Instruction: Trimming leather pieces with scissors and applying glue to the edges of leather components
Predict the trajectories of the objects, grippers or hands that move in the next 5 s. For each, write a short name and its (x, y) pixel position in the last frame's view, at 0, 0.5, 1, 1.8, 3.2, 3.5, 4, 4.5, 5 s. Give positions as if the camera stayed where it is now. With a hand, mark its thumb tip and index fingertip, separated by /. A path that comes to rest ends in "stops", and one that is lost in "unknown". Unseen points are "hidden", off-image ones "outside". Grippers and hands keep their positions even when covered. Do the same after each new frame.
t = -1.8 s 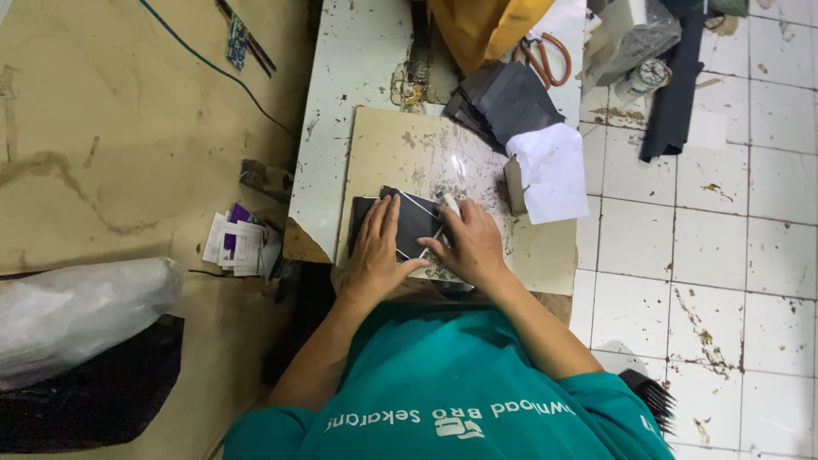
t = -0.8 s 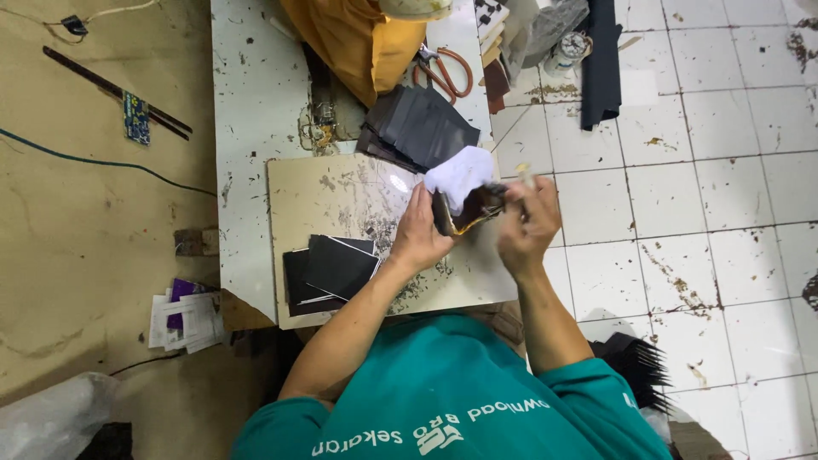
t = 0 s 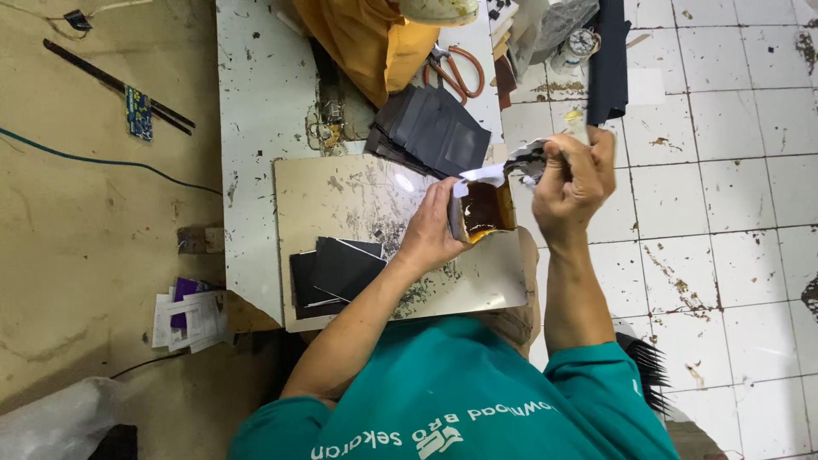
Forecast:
square tub of amber glue: (483, 211) (477, 205) (461, 205) (502, 205) (494, 204) stops
glue-stained white paper cover: (514, 164) (740, 112) (561, 190) (533, 184) stops
white glue applicator stick: (576, 126) (602, 160) (622, 186) (582, 179) (510, 210) (511, 212) (521, 218) (470, 250) (426, 249)
black white-edged leather rectangle: (349, 270) (349, 270) (349, 270) (349, 270) (354, 269) (352, 265) (376, 269) (413, 290) (412, 307)
left hand: (481, 241)/(459, 178) (488, 236)/(455, 177) (473, 248)/(437, 181) (497, 268)/(464, 181) (335, 257)/(321, 256) (329, 257)/(318, 258) (347, 256)/(342, 246) (395, 272)/(402, 259) (399, 287)/(405, 275)
right hand: (550, 139)/(545, 142) (808, 156)/(801, 149) (611, 183)/(605, 184) (574, 190)/(567, 175) (508, 204)/(509, 193) (508, 205)/(508, 197) (517, 216)/(517, 203) (469, 244)/(460, 222) (425, 243)/(416, 229)

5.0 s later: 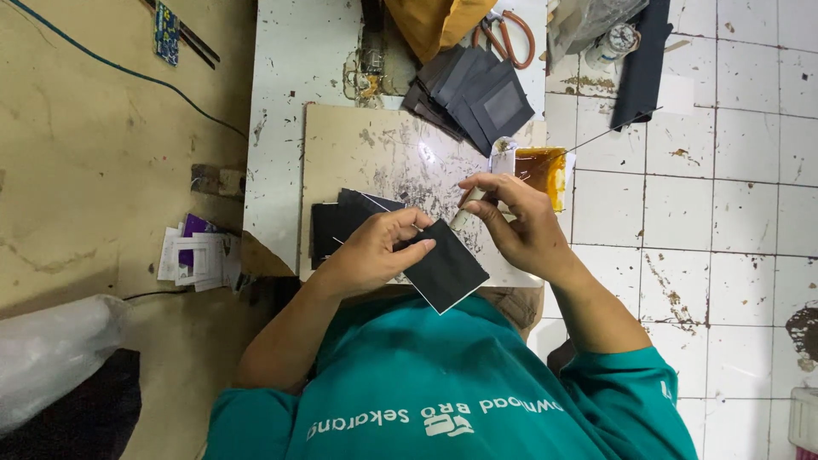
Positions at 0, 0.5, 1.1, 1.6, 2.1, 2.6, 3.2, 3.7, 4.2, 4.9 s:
white glue applicator stick: (467, 208) (466, 213) (506, 241) (501, 203) (494, 211) (490, 227) (512, 205) (484, 221) (450, 250) (436, 205)
black white-edged leather rectangle: (441, 266) (440, 265) (424, 247) (429, 245) (428, 245) (422, 237) (426, 210) (427, 207) (425, 199) (325, 139)
left hand: (428, 245)/(436, 234) (432, 245)/(441, 233) (409, 228)/(412, 211) (402, 245)/(395, 231) (408, 240)/(401, 226) (400, 236)/(391, 224) (407, 221)/(396, 214) (409, 219)/(399, 215) (404, 214)/(394, 210) (299, 128)/(289, 131)
right hand: (467, 202)/(460, 186) (465, 208)/(458, 194) (505, 234)/(496, 216) (508, 197)/(512, 180) (492, 207)/(494, 192) (484, 225)/(484, 212) (523, 207)/(529, 200) (486, 226)/(493, 220) (450, 258)/(457, 252) (450, 205)/(451, 200)

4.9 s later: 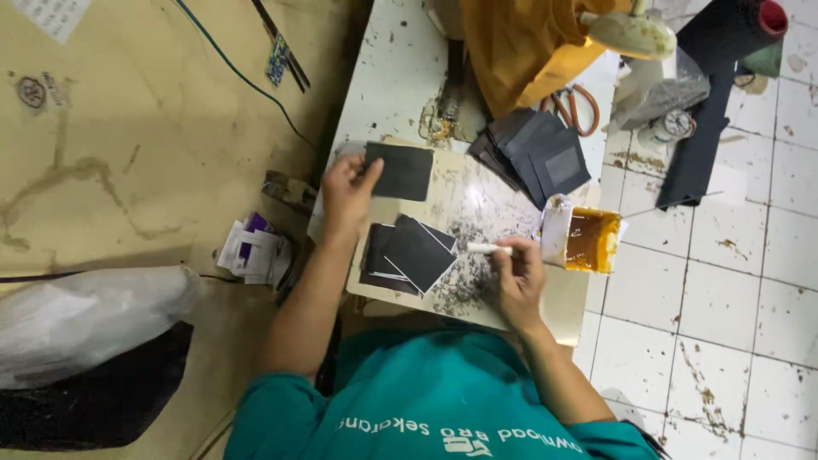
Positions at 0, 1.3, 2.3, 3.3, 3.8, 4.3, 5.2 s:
white glue applicator stick: (487, 248) (561, 257) (599, 244) (564, 283) (520, 259) (519, 269) (547, 252)
black white-edged leather rectangle: (397, 171) (380, 109) stops
black white-edged leather rectangle: (419, 254) (419, 254) (444, 257) (485, 295) (493, 302) (489, 297) (498, 270)
left hand: (379, 159)/(369, 160) (437, 280)/(399, 226) (430, 256)/(421, 249) (469, 281)/(472, 277) (477, 285)/(485, 281) (475, 282)/(483, 279) (466, 261)/(466, 250)
right hand: (500, 250)/(502, 246) (569, 260)/(577, 253) (603, 240)/(604, 232) (572, 281)/(569, 263) (522, 255)/(519, 243) (520, 265)/(518, 254) (554, 250)/(562, 238)

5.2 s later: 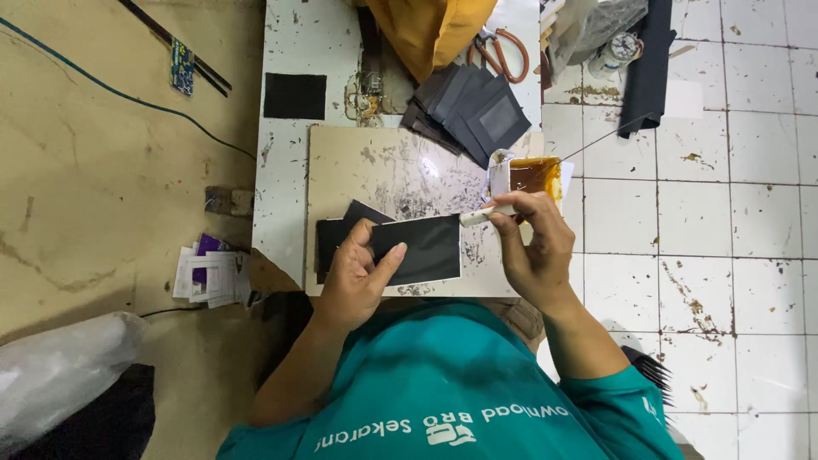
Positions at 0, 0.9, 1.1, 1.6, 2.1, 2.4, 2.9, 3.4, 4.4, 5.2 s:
white glue applicator stick: (483, 215) (476, 246) (497, 225) (481, 217) (453, 253) (440, 271) (427, 275) (417, 233) (428, 227) (548, 197)
black white-edged leather rectangle: (415, 250) (403, 225) (407, 219) (412, 222) (416, 216) (413, 213) (405, 207) (294, 67) (296, 46) (296, 46)
black white-edged leather rectangle: (364, 216) (364, 216) (364, 216) (364, 216) (364, 216) (364, 216) (364, 216) (364, 216) (364, 216) (423, 244)
left hand: (405, 241)/(403, 230) (392, 220)/(383, 209) (392, 226)/(383, 214) (401, 234)/(392, 231) (404, 227)/(396, 227) (404, 223)/(394, 220) (394, 211)/(383, 209) (276, 63)/(268, 68) (370, 216)/(337, 186) (413, 240)/(410, 230)
right hand: (490, 210)/(495, 197) (479, 247)/(480, 235) (503, 224)/(508, 214) (486, 222)/(493, 216) (457, 260)/(464, 253) (445, 281)/(451, 273) (436, 281)/(437, 273) (426, 232)/(424, 224) (438, 222)/(438, 214) (547, 193)/(549, 186)

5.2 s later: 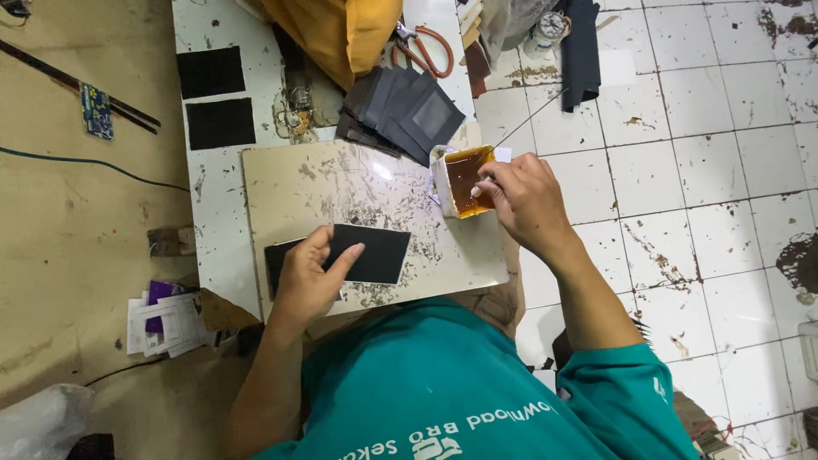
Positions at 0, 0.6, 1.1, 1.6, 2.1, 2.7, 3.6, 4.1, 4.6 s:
white glue applicator stick: (483, 187) (494, 186) (498, 231) (451, 219) (495, 199) (498, 201) (496, 201) (489, 221) (444, 231)
black white-edged leather rectangle: (367, 254) (396, 259) (400, 268) (386, 288) (399, 278) (397, 284) (400, 288) (405, 282) (389, 298)
left hand: (358, 251)/(353, 242) (373, 252)/(379, 238) (380, 246)/(386, 232) (371, 246)/(376, 231) (392, 255)/(401, 241) (398, 263)/(407, 248) (405, 269)/(417, 253) (408, 268)/(422, 252) (399, 261)/(411, 244)
right hand: (481, 183)/(482, 175) (494, 181)/(494, 173) (493, 231)/(486, 221) (460, 211)/(454, 194) (498, 192)/(499, 183) (501, 196)/(502, 188) (499, 192)/(499, 180) (491, 216)/(488, 204) (452, 223)/(447, 208)

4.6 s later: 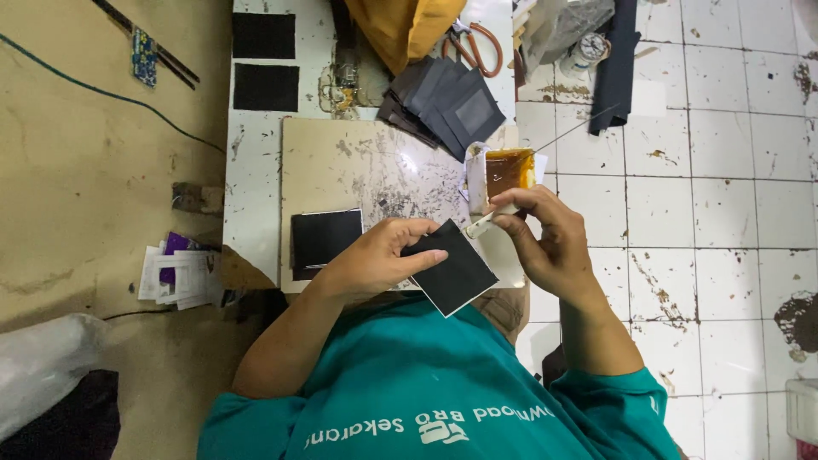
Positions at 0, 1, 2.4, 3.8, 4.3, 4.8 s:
white glue applicator stick: (487, 221) (527, 221) (487, 228) (492, 208) (482, 236) (500, 208)
black white-edged leather rectangle: (449, 268) (455, 263) (447, 261) (428, 235) (415, 219) (418, 211)
left hand: (436, 244)/(449, 230) (450, 252)/(464, 241) (436, 242)/(448, 231) (418, 227)/(410, 224) (406, 211)/(399, 203) (408, 223)/(399, 214)
right hand: (496, 215)/(494, 199) (526, 212)/(526, 201) (490, 221)/(486, 205) (499, 204)/(505, 188) (480, 235)/(481, 221) (507, 207)/(515, 196)

